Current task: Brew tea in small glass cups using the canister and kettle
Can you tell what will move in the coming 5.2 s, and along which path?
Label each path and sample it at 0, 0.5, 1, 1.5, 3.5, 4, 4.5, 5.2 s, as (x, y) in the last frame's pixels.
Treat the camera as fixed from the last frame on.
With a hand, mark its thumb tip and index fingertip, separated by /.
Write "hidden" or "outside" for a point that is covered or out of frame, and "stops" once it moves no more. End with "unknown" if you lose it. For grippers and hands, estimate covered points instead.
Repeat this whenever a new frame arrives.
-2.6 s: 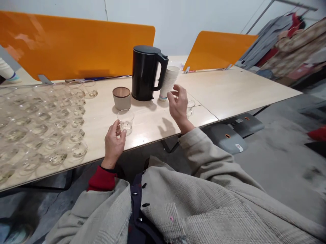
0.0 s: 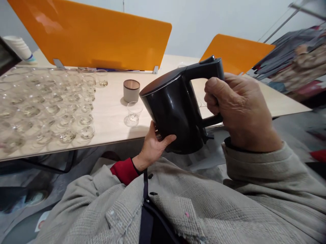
black electric kettle: (176, 110) (172, 110) (170, 111) (167, 110) hidden hidden (158, 71) (158, 71)
left hand: (178, 135)/(164, 122) (174, 131)/(163, 122) (173, 132)/(162, 121) (171, 130)/(161, 122) (149, 139)/(150, 126) (132, 126)/(131, 119) (131, 119)/(125, 108) (125, 119)/(122, 109)
right hand: (204, 81)/(211, 97) (189, 78)/(201, 94) (187, 77)/(196, 93) (179, 76)/(190, 92) unknown

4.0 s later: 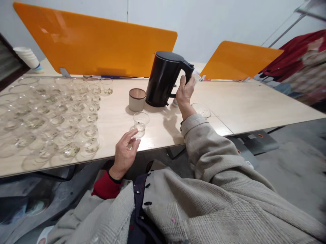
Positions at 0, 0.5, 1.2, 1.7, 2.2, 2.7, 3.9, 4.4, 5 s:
left hand: (139, 138)/(139, 131) (137, 129)/(131, 117) (130, 128)/(127, 118) (133, 130)/(131, 121) stops

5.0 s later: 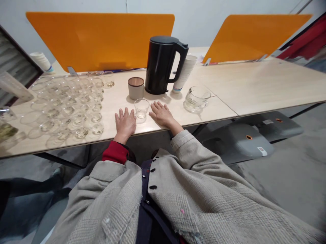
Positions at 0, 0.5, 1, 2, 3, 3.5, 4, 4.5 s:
long thin gold spoon: (206, 97) (206, 97) (206, 97) (206, 97) (206, 97) (203, 97) (200, 85) (149, 101)

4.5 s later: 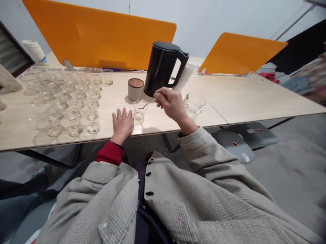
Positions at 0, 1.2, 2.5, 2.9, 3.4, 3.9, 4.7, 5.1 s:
long thin gold spoon: (149, 103) (144, 104) (144, 110) (145, 109) stops
right hand: (153, 91)/(154, 98) (148, 95)/(148, 101) (149, 102)/(147, 107) (151, 102)/(149, 107) (151, 102)/(148, 107) (151, 103)/(148, 107) (153, 94)/(154, 99) (153, 96)/(154, 101)

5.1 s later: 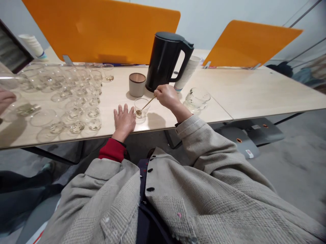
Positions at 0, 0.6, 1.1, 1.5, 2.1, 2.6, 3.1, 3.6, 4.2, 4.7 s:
small clear glass cup: (141, 109) (141, 109) (141, 109) (141, 109) (141, 109) (143, 107) (137, 110) (127, 116) (124, 103) (114, 92)
long thin gold spoon: (148, 104) (150, 103) (199, 82) (205, 97) (206, 100) stops
left hand: (134, 114)/(133, 109) (134, 114)/(133, 108) (133, 113)/(132, 107) (133, 113)/(132, 107) (133, 115)/(132, 108) (133, 120)/(133, 113) (132, 124)/(132, 114) (132, 124)/(121, 109) (124, 135)/(120, 123) (122, 145)/(122, 134)
right hand: (155, 92)/(156, 97) (159, 90)/(157, 96) (224, 75)/(211, 81) (214, 93)/(209, 95) (166, 105)/(169, 96) (137, 112)/(144, 97) (133, 113)/(138, 103) (126, 120)/(130, 107) (121, 105)/(127, 97) (109, 89)/(115, 83)

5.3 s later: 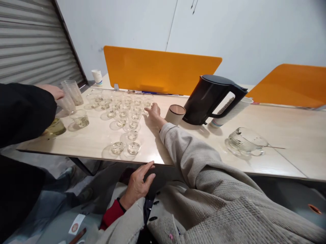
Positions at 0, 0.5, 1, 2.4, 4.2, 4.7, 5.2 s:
white paper cup with blue stripes: (243, 104) (243, 104) (245, 102) (305, 74) (296, 136) (242, 132) (178, 132)
white paper cup with blue stripes: hidden hidden hidden (286, 81) (240, 138) (242, 146) (242, 146)
left hand: (152, 174)/(155, 163) (158, 176)/(162, 165) (178, 171)/(184, 163) (191, 158)/(192, 153) (228, 142)/(222, 132) (211, 149)/(209, 138) (167, 146)/(166, 140)
right hand: (145, 109)/(150, 105) (153, 117)/(156, 109) (258, 101)/(252, 98) (313, 79)/(301, 79) (316, 146)/(298, 147) (256, 142)/(245, 144) (184, 133)/(181, 138)

